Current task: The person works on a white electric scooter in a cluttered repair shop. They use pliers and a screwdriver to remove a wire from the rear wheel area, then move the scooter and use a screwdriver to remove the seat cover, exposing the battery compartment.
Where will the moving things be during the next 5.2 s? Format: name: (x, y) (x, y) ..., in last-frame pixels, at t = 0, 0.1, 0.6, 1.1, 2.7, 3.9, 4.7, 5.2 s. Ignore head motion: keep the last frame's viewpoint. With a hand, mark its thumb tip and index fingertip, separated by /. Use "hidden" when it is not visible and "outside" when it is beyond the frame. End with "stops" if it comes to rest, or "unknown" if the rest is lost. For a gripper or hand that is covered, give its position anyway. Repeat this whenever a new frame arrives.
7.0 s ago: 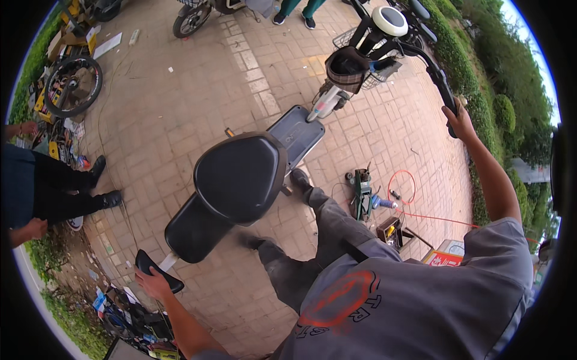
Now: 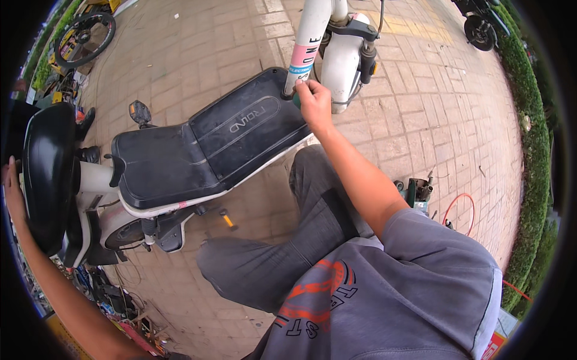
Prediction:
green-handled screwdriver: (298, 100) (292, 106) (292, 107) hidden (322, 118) (308, 100) (295, 101) (300, 102)
left hand: (13, 157)/(20, 160) (12, 170)/(15, 169) unknown
right hand: (296, 81)/(294, 91) (287, 88)/(290, 101) (288, 81)/(281, 101) (301, 91)/(290, 93) (329, 112)/(325, 112) (319, 98)/(316, 93) (288, 94)/(293, 102) (296, 89)/(297, 96)

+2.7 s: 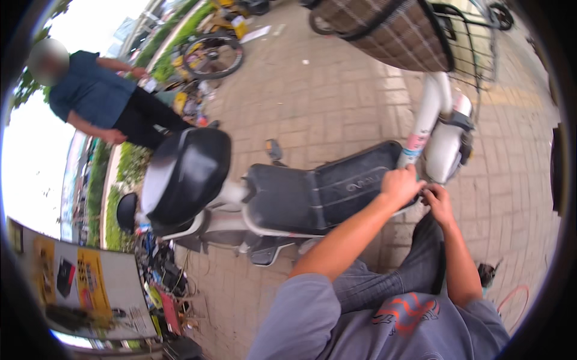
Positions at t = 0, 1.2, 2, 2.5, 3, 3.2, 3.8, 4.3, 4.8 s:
green-handled screwdriver: (420, 193) (411, 174) (402, 173) (405, 175) (402, 180) (403, 180) (402, 186) (415, 174) (405, 178)
left hand: (423, 181)/(408, 169) (413, 184)/(407, 167) (377, 189)/(367, 170) (365, 201)/(357, 185) (340, 230)/(330, 215) (350, 222)/(340, 206) (358, 231)/(348, 214) (365, 236)/(357, 225) (355, 243)/(349, 230)
right hand: (427, 187)/(424, 187) (420, 174)/(419, 168) (397, 167)/(400, 174) (404, 164)/(404, 170) (397, 167)/(399, 175) (399, 164)/(398, 175) (393, 186)/(406, 172) (416, 176)/(410, 168) (408, 184)/(402, 178)

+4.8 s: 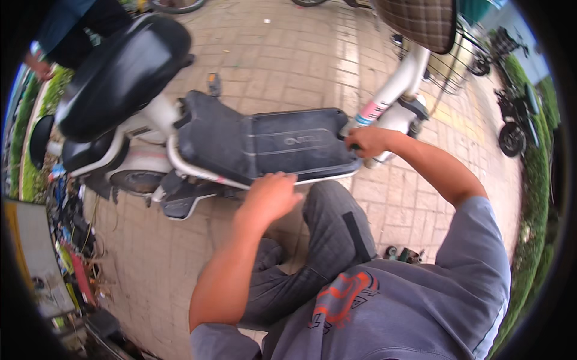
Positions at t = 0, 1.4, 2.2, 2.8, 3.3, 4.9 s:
green-handled screwdriver: (353, 147) (349, 142) (347, 145) (349, 143) (354, 142) (256, 170)
left hand: (298, 196)/(292, 182) (297, 198)/(289, 178) (295, 198)/(288, 178) (295, 198)/(287, 180) (297, 199)/(289, 178) (318, 228)/(311, 215)
right hand: (356, 153)/(350, 147) (350, 150)/(344, 141) (351, 155)/(348, 146) (351, 152)/(345, 143) (356, 151)/(353, 140) (259, 176)/(255, 165)

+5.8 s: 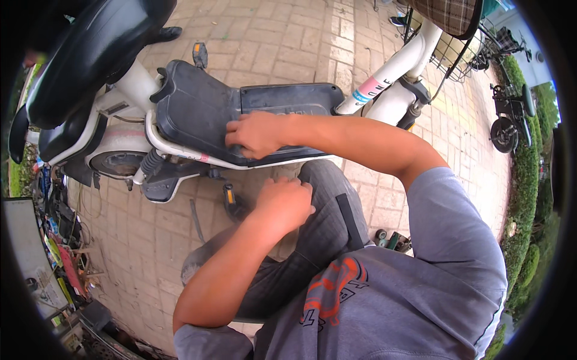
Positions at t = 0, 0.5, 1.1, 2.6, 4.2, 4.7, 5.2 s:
green-handled screwdriver: (242, 148) (240, 144) (243, 145) (241, 139) hidden hidden outside

